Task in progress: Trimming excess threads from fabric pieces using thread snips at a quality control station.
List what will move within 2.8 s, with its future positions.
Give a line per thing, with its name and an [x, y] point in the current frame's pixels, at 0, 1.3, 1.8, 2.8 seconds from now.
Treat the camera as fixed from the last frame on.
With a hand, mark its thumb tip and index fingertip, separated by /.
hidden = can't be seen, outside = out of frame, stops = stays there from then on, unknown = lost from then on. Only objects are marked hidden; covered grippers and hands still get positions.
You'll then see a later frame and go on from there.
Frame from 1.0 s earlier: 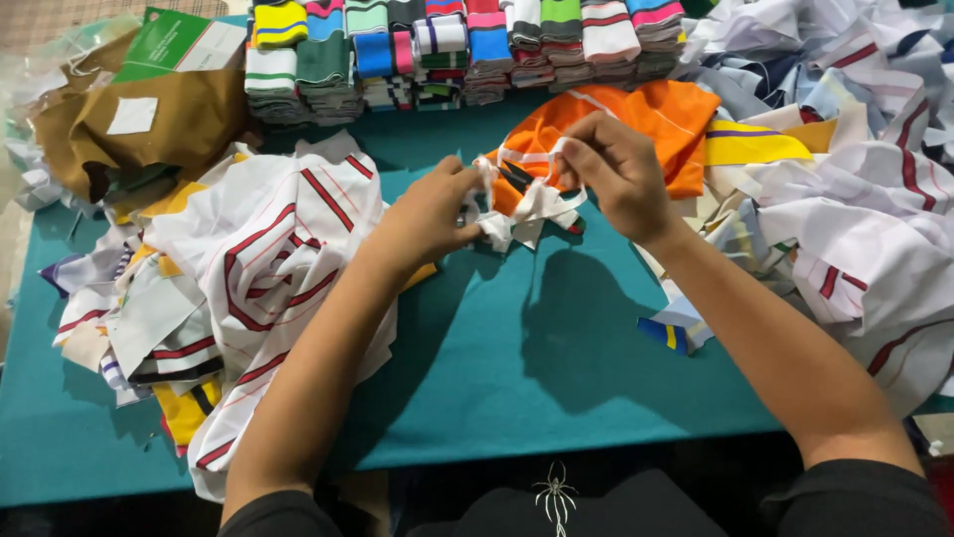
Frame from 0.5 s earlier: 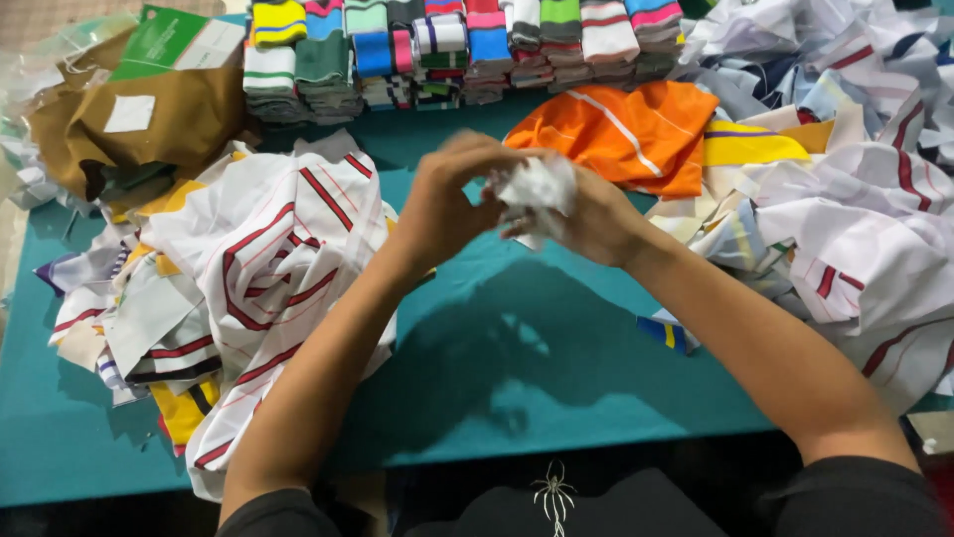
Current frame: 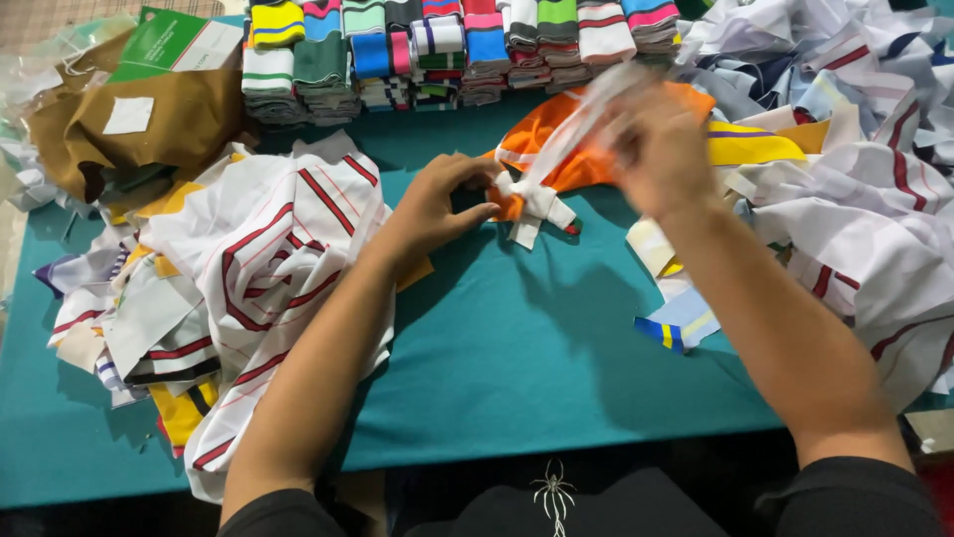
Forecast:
white fabric scrap bunch: [596, 107] [727, 21] stops
thread snips wrapped in white cloth: [540, 204] [540, 204] [540, 204] [520, 229]
left hand: [500, 212]/[502, 175] [501, 212]/[506, 181] [500, 212]/[504, 182] [507, 207]/[510, 205]
right hand: [626, 95]/[620, 101] [695, 68]/[695, 63] [709, 66]/[698, 37] [544, 224]/[529, 222]

